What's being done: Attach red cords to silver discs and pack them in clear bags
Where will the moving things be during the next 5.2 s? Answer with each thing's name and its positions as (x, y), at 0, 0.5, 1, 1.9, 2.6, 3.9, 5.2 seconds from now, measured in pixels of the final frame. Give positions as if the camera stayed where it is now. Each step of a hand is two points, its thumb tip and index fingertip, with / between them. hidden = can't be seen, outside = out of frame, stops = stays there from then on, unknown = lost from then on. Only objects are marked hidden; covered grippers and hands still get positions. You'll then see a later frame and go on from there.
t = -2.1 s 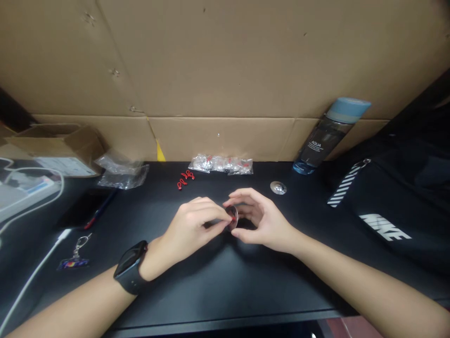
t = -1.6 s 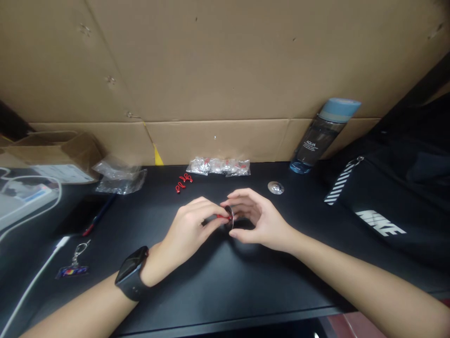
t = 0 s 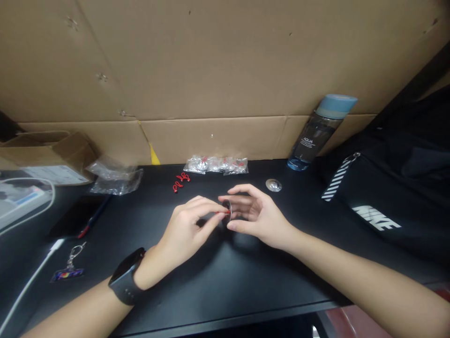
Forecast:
silver disc: (229, 212) (225, 217) (225, 219) (224, 217) (224, 212) (222, 214) (221, 193)
red cord: (227, 213) (222, 215) (231, 213) (231, 214) (229, 213) (230, 212) (219, 191)
left hand: (222, 216)/(227, 215) (220, 217)/(223, 218) (226, 220)/(227, 221) (226, 219)/(225, 220) (229, 221)/(224, 202) (227, 225)/(228, 205) (218, 216)/(224, 193)
right hand: (229, 232)/(232, 197) (227, 237)/(229, 200) (226, 239)/(221, 195) (227, 233)/(223, 192) (230, 229)/(224, 200) (240, 213)/(236, 215) (271, 180)/(269, 172)

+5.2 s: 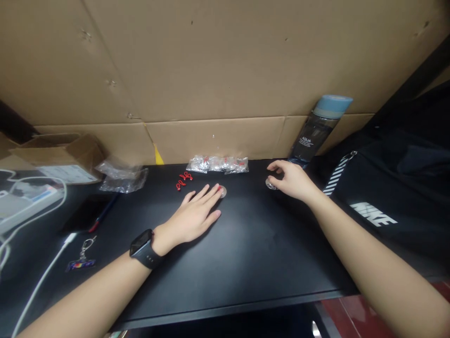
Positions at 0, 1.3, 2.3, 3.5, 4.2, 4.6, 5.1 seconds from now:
silver disc: (271, 183) (272, 183) (274, 182) (265, 183) (259, 188) (259, 188) (266, 180)
right hand: (271, 178)/(269, 171) (275, 188)/(270, 173) (276, 184)/(273, 180) (272, 187)/(263, 182) (263, 194)/(254, 187) (264, 194)/(255, 186) (269, 183)/(261, 180)

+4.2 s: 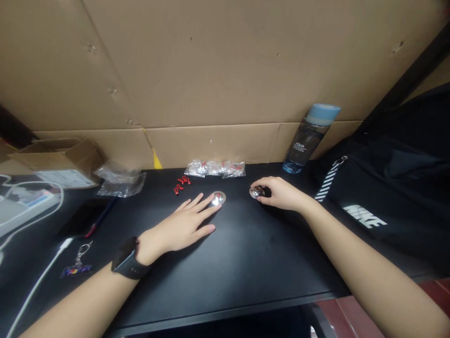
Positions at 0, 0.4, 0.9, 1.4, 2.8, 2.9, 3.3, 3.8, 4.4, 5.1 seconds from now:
silver disc: hidden hidden (256, 192) (256, 192) (242, 201) (245, 200) (245, 202) (240, 202) (243, 210) (236, 212)
silver disc: (255, 192) (255, 192) (261, 183) (263, 181) hidden hidden hidden hidden (252, 191) (252, 191)
red cord: (178, 188) (178, 188) (178, 188) (178, 188) (179, 187) (180, 191) (194, 196) (210, 215) (212, 213) (215, 215)
right hand: (260, 198)/(251, 191) (261, 197)/(252, 190) (265, 187)/(257, 184) (268, 179)/(263, 179) (244, 204)/(234, 199) (246, 209)/(233, 196) (252, 209)/(232, 197) (242, 213)/(236, 195) (246, 220)/(236, 207) (241, 221)/(232, 205)

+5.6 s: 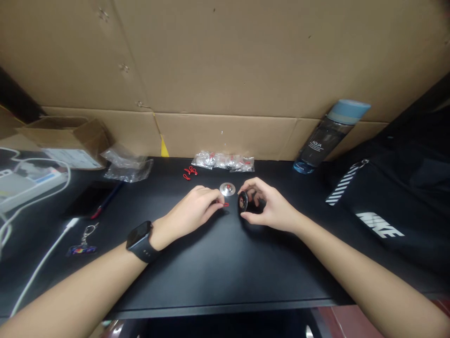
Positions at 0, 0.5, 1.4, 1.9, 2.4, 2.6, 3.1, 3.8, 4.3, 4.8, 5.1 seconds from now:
silver disc: (243, 202) (239, 205) (236, 209) (235, 209) (235, 209) (234, 209) (233, 208) (230, 203) (230, 204) (231, 210) (228, 206)
red cord: (225, 205) (234, 208) (232, 209) (234, 206) (234, 207) (234, 207) (226, 202) (227, 205) (225, 203) (230, 208) (236, 204)
left hand: (223, 205)/(223, 207) (231, 208)/(234, 210) (233, 211)/(234, 209) (232, 209)/(233, 210) (231, 208)/(229, 209) (230, 208)/(230, 209) (230, 205)/(222, 200) (238, 211)/(226, 191) (233, 216)/(234, 198) (230, 221)/(239, 204) (231, 218)/(233, 206)
right hand: (244, 216)/(242, 192) (237, 220)/(239, 196) (236, 226)/(235, 200) (234, 225)/(234, 202) (234, 225)/(235, 201) (233, 224)/(235, 202) (231, 222)/(231, 199) (231, 217)/(230, 198) (237, 207)/(233, 204) (239, 207)/(238, 209) (243, 204)/(243, 206)

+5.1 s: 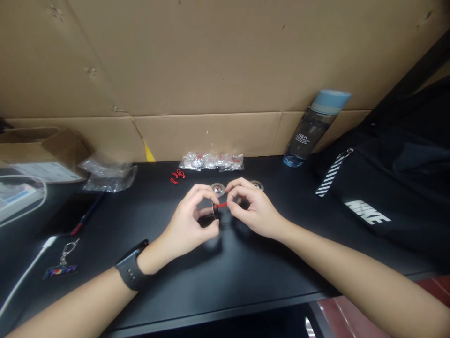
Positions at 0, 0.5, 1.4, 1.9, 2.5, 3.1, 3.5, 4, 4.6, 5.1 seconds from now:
silver disc: (217, 190) (217, 190) (219, 192) (216, 201) (210, 200) (205, 187) (220, 198) (219, 201) (220, 200) (223, 201)
silver disc: (214, 208) (232, 195) (232, 192) (232, 192) (233, 191) (228, 183) (225, 202) (220, 202) (222, 200) (225, 201)
red cord: (219, 189) (219, 189) (219, 191) (214, 194) (208, 198) (202, 185) (207, 190) (215, 198) stops
red cord: (222, 206) (235, 193) (234, 189) (234, 189) (235, 187) (233, 183) (229, 197) (226, 201) (225, 198) (229, 203)
left hand: (218, 221)/(219, 209) (221, 231)/(236, 220) (217, 205)/(225, 193) (214, 201)/(219, 195) (207, 196)/(215, 200) (205, 185)/(199, 177) (218, 199)/(212, 189) (216, 197)/(211, 189) (218, 202)/(211, 196) (220, 201)/(214, 197)
right hand: (230, 205)/(229, 207) (239, 190)/(239, 193) (237, 192)/(228, 185) (236, 191)/(229, 192) (236, 188)/(237, 190) (236, 182)/(235, 184) (229, 197)/(226, 197) (227, 203)/(225, 201) (229, 201)/(225, 199) (231, 202)/(218, 194)

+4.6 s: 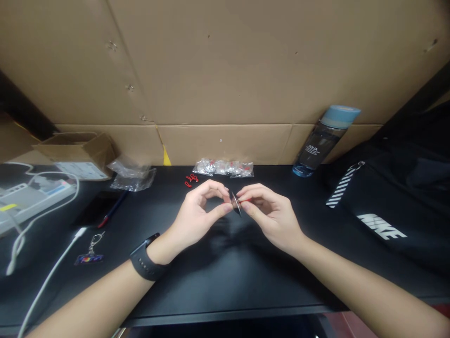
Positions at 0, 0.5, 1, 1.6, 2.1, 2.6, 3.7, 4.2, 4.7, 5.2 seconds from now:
silver disc: (235, 203) (238, 204) (239, 209) (240, 206) (240, 206) (238, 210) (235, 208) (236, 209) (245, 196) (241, 200)
silver disc: (238, 203) (240, 204) (241, 208) (242, 205) (242, 206) (240, 210) (237, 208) (238, 209) (247, 196) (243, 200)
red cord: (231, 202) (232, 201) (234, 204) (233, 202) (235, 203) (232, 209) (230, 205) (231, 206) (241, 195) hidden
red cord: (240, 201) (244, 207) (247, 212) (247, 208) (248, 205) (247, 213) (245, 206) (245, 207) (254, 194) (249, 199)
clear plastic bag: (134, 179) (134, 179) (134, 179) (134, 179) (134, 179) (134, 179) (128, 180) (152, 174) (226, 194) (226, 197)
left hand: (234, 205)/(227, 199) (235, 204)/(229, 200) (234, 207)/(227, 196) (234, 205)/(227, 199) (236, 204)/(227, 196) (242, 215)/(232, 198) (183, 186)/(172, 178) (185, 196)/(175, 185) (228, 243)/(244, 215) (230, 234)/(234, 214)
right hand: (243, 204)/(240, 202) (246, 205)/(235, 197) (241, 224)/(233, 196) (238, 218)/(236, 192) (241, 219)/(236, 195) (240, 224)/(231, 203) (241, 218)/(233, 200) (242, 219)/(232, 201) (249, 205)/(240, 187) (246, 209)/(236, 194)

